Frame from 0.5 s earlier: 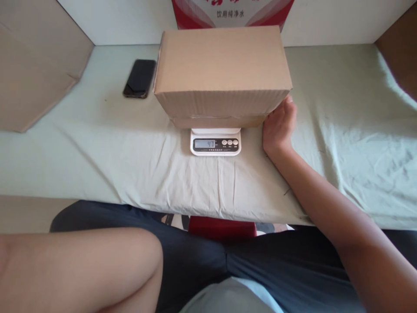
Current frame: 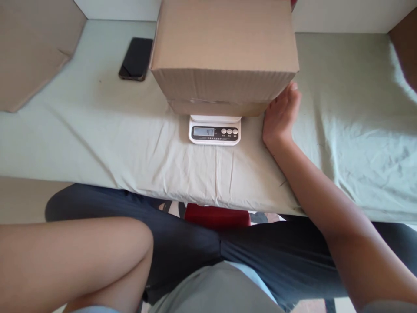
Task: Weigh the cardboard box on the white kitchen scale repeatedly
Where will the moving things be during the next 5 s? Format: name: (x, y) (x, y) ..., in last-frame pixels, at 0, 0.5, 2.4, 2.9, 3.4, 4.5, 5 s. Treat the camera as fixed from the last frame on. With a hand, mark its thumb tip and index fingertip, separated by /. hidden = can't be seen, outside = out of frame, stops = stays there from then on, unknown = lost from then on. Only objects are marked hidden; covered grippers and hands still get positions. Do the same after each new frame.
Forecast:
small brown cardboard box: (223, 56) (223, 56) (221, 38) stops
right hand: (287, 83)/(277, 73) (299, 84)/(280, 69) unknown

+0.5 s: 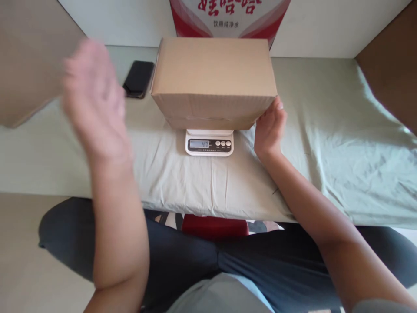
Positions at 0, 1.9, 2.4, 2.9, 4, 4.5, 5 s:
small brown cardboard box: (214, 83) (213, 63) (214, 63) (214, 63) (214, 63) (214, 63) (211, 55)
left hand: (90, 76)/(121, 64) (163, 65)/(180, 63) (156, 71)/(170, 62) (157, 66)/(170, 61) (154, 62)/(174, 59) (158, 60)/(181, 59) (120, 70)/(168, 63)

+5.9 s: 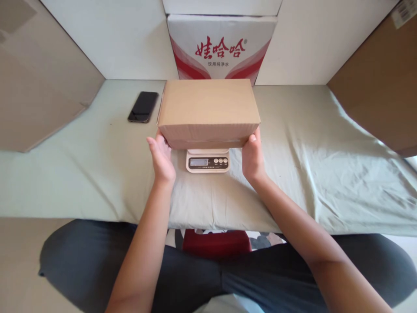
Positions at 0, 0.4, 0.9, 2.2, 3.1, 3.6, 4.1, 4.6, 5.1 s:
left hand: (137, 140)/(166, 114) (137, 140)/(167, 114) (127, 138)/(153, 113) (138, 134)/(168, 122) (139, 132)/(172, 122) (141, 134)/(173, 121) stops
right hand: (250, 134)/(241, 113) (250, 135)/(244, 112) (273, 128)/(267, 108) (265, 127)/(256, 116) (261, 127)/(250, 117) (259, 127)/(248, 117) stops

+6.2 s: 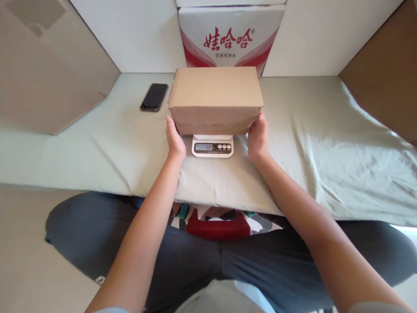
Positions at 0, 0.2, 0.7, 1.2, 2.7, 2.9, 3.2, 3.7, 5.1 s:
small brown cardboard box: (216, 100) (215, 100) (216, 101) (216, 101) (214, 82) (214, 83) (214, 82) (213, 70) (215, 98)
left hand: (164, 115)/(184, 111) (163, 117)/(183, 111) (163, 118)/(182, 109) (163, 114)/(182, 108) (177, 85)/(187, 87) (174, 83)/(184, 84) (171, 85)/(182, 85) unknown

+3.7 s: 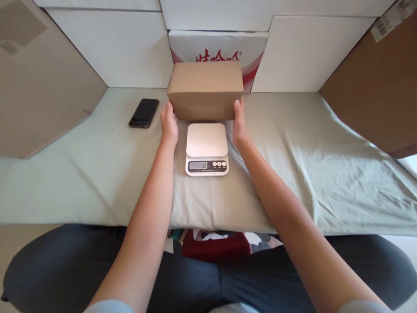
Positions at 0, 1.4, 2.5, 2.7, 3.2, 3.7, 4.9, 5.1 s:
small brown cardboard box: (205, 90) (208, 119) stops
right hand: (238, 98)/(233, 88) (248, 145)/(244, 121) (252, 142)/(247, 121) (256, 141)/(251, 122) (264, 138)/(258, 121) (263, 137)/(257, 121) (263, 136)/(253, 123) (263, 135)/(253, 122)

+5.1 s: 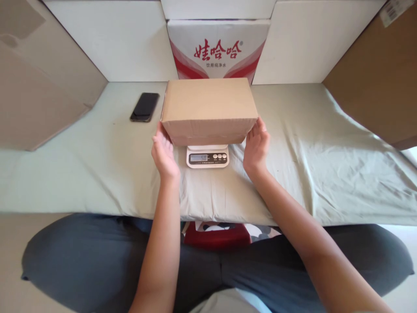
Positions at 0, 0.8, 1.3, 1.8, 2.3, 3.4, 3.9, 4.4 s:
small brown cardboard box: (209, 111) (209, 111) (210, 113) (207, 80) (206, 88) stops
left hand: (151, 134)/(163, 118) (154, 134)/(165, 119) (156, 134)/(164, 120) (137, 101)/(158, 84) (166, 94)/(178, 91) (166, 99)/(178, 95) (167, 96)/(179, 96) (165, 102)/(171, 109)
right hand: (262, 126)/(253, 114) (265, 124)/(253, 111) (258, 127)/(243, 111) (264, 102)/(248, 81) (234, 92)/(235, 90) (239, 97)/(236, 92) unknown

